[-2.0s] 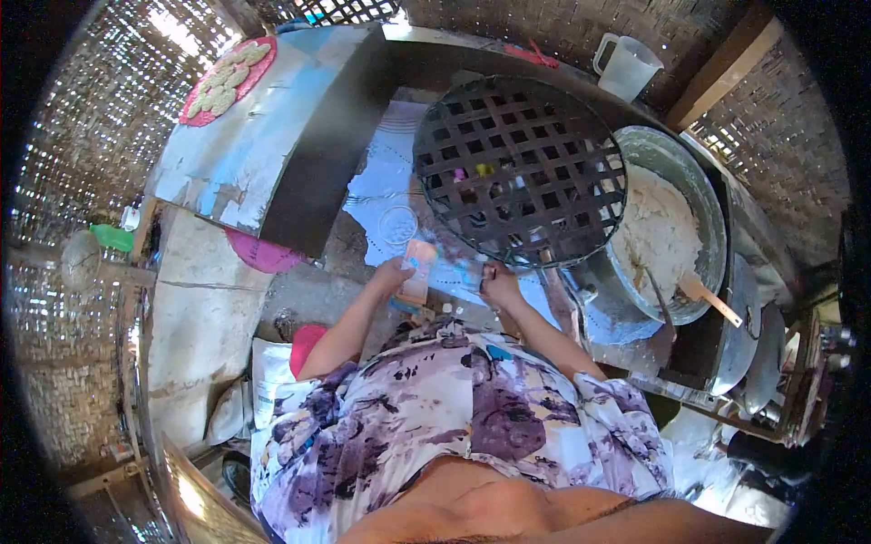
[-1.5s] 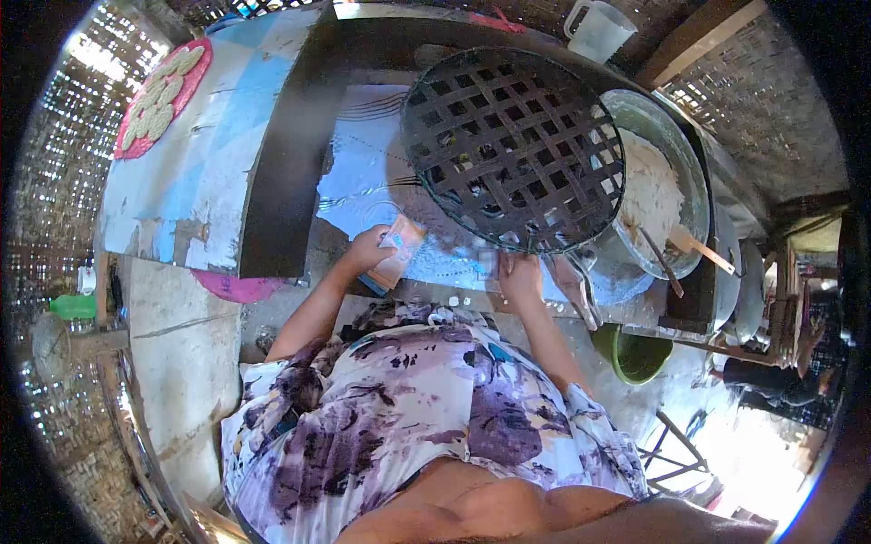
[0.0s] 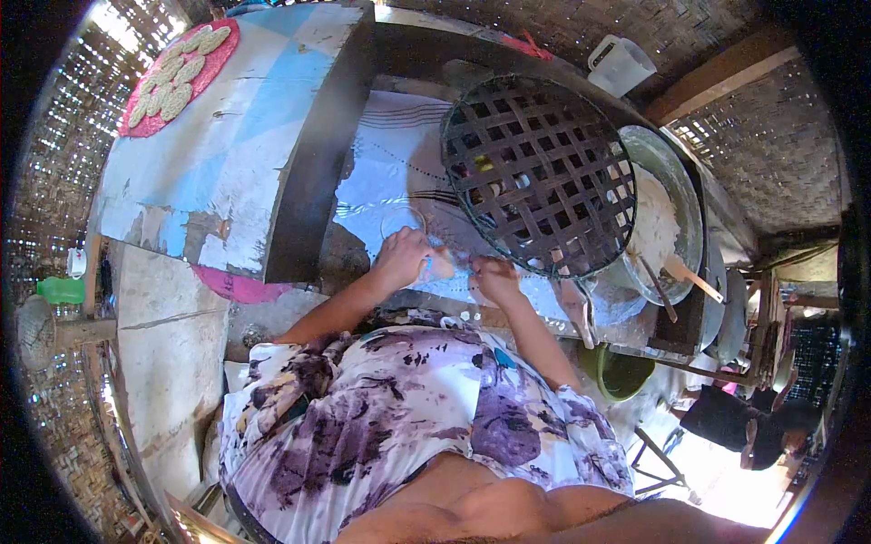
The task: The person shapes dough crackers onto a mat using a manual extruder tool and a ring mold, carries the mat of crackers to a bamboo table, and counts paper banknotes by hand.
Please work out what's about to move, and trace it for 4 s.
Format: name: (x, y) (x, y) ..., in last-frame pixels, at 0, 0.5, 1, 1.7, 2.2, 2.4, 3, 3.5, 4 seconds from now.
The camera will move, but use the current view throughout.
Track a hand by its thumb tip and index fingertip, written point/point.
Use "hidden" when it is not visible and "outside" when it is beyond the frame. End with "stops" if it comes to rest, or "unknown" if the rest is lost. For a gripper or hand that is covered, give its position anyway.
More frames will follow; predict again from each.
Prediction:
stack of pink and blue banknotes: (435, 262) (436, 262) (408, 278) stops
small blue scrap: hidden (472, 277) (456, 287) (413, 385) (172, 355) (128, 344) (109, 259) (101, 265) hidden
left hand: (425, 266)/(432, 253) (429, 268)/(430, 258) (449, 292)/(452, 272) (412, 381)/(411, 377) (171, 355)/(172, 353) (130, 344)/(130, 342) (110, 261)/(110, 261) (131, 294)/(135, 291) (270, 353)/(270, 343)
right hand: (476, 275)/(479, 267) (479, 279)/(484, 276) (458, 294)/(460, 295) (419, 383)/(425, 375) (440, 366)/(442, 365) (419, 348)/(423, 348) (357, 341)/(369, 341) (371, 362)/(386, 361) (395, 336)/(404, 340)

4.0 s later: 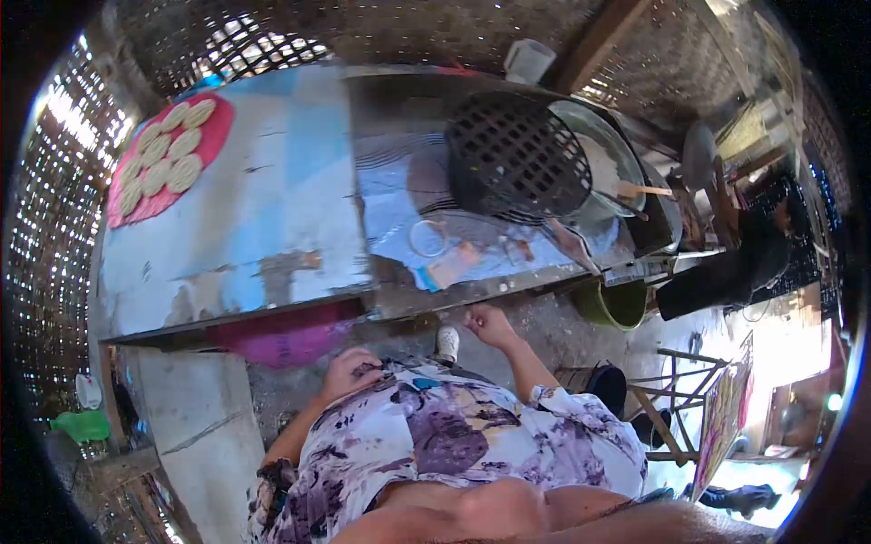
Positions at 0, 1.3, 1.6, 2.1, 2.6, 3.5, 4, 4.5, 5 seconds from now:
stack of pink and blue banknotes: (450, 267) (456, 262) (465, 266) (490, 259) (491, 260) (489, 261) (459, 257) (471, 253) (486, 259)
worn gray banknote: hidden (528, 264) (513, 278) (517, 277) (522, 279) hidden hidden (534, 272) (527, 270)
left hand: (379, 373)/(374, 365) (447, 257)/(439, 258) (449, 261)/(448, 263) (486, 271)/(479, 268) (486, 269)/(475, 267) (490, 272)/(486, 270) (457, 260)/(458, 252) (467, 256)/(469, 249) (481, 258)/(480, 252)
right hand: (465, 320)/(472, 321) (532, 258)/(529, 245) (513, 271)/(505, 272) (508, 259)/(497, 257) (509, 262)/(497, 254) (504, 258)/(496, 251) (519, 258)/(511, 250) (511, 251)/(506, 249) (502, 256)/(498, 256)

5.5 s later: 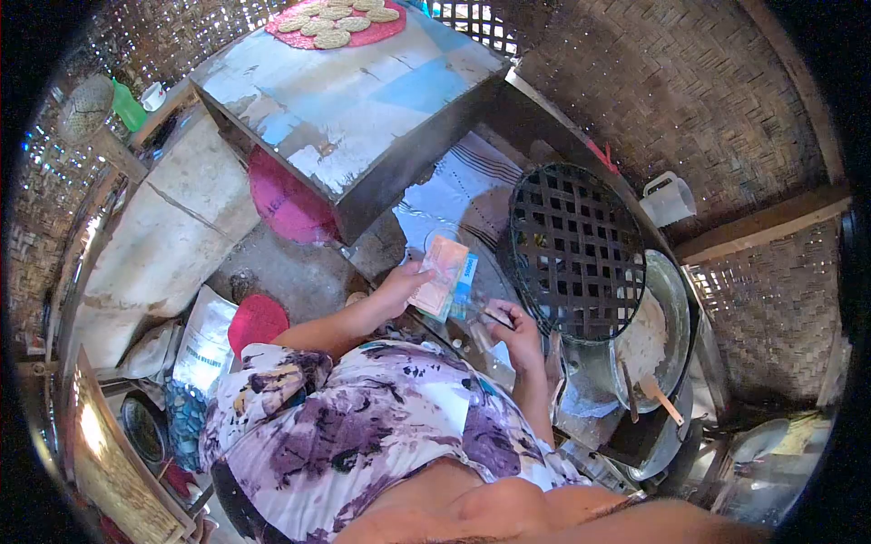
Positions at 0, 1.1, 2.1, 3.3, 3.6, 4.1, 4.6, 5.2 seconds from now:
stack of pink and blue banknotes: (444, 277) (436, 278) (402, 278) (406, 275) (407, 277) (410, 279) (407, 280) (438, 271)
worn gray banknote: (479, 324) (479, 326) (477, 330) (471, 335) (470, 335) (468, 333) (463, 332) (454, 324)
left hand: (434, 273)/(442, 270) (425, 271)/(436, 268) (404, 265)/(424, 268) (411, 260)/(447, 264) (416, 261)/(449, 265) (419, 263)/(451, 267) (416, 258)/(454, 263) (428, 268)/(432, 263)
right hand: (489, 327)/(492, 304) (485, 313)/(502, 296) (485, 315)/(492, 314) (481, 321)/(478, 310) (481, 322)/(478, 311) (479, 323)/(475, 314) (472, 319)/(467, 310) (455, 310)/(454, 309)

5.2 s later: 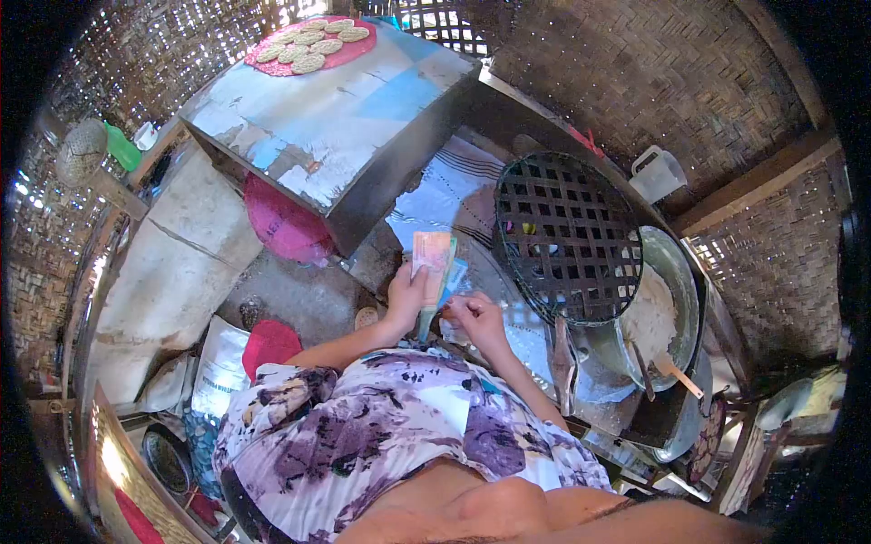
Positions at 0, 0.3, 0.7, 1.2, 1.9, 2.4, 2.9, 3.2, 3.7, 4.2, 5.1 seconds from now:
stack of pink and blue banknotes: (434, 272) (444, 279) (413, 255) (437, 280) (452, 286) (457, 289) (454, 296) (450, 294) (447, 290) (455, 293) (447, 286)
worn gray banknote: (453, 320) (462, 323) (476, 327) (477, 322) (478, 314) (453, 295) (446, 299) (441, 297) (442, 299) (448, 300) (443, 292)
left hand: (423, 269)/(427, 265) (431, 274)/(434, 269) (412, 259)/(421, 263) (430, 275)/(443, 274) (443, 281)/(452, 280) (455, 283)/(467, 278) (439, 285)/(452, 283) stops
right hand: (453, 306)/(452, 306) (460, 301)/(460, 311) (479, 299)/(475, 302) (477, 299)/(472, 301) (480, 298)/(483, 292) (463, 299)/(472, 265) (459, 303)/(479, 266) (451, 309)/(475, 278) (453, 319)/(446, 302) (457, 321)/(460, 307) (455, 329)/(455, 322)

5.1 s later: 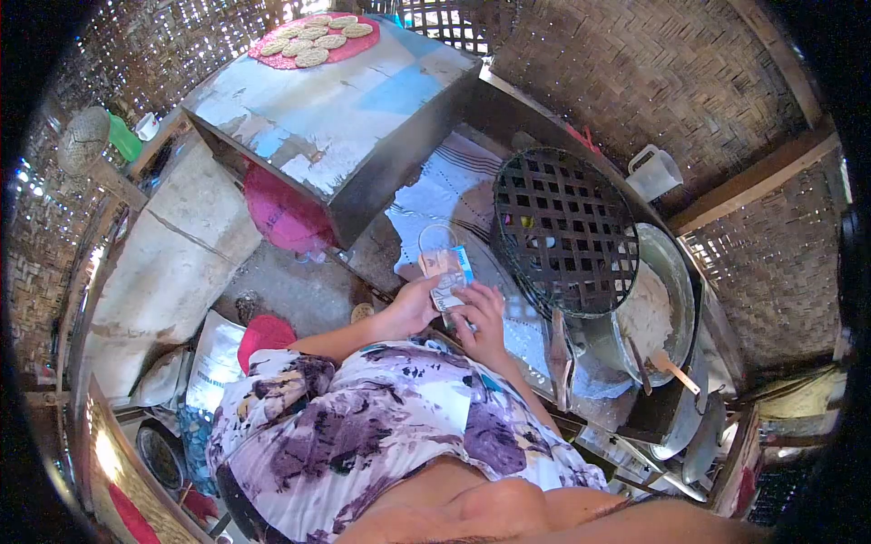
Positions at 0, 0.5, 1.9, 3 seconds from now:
stack of pink and blue banknotes: (446, 275) (447, 279) (432, 248) (432, 248)
worn gray banknote: (442, 282) (444, 286) (481, 302) (475, 312)
left hand: (436, 275)/(454, 274) (436, 271)/(451, 271) (470, 296)/(477, 274) (460, 303)/(480, 273)
right hand: (454, 318)/(455, 311) (457, 319)/(459, 316) (501, 287)/(496, 283) (486, 323)/(493, 316)

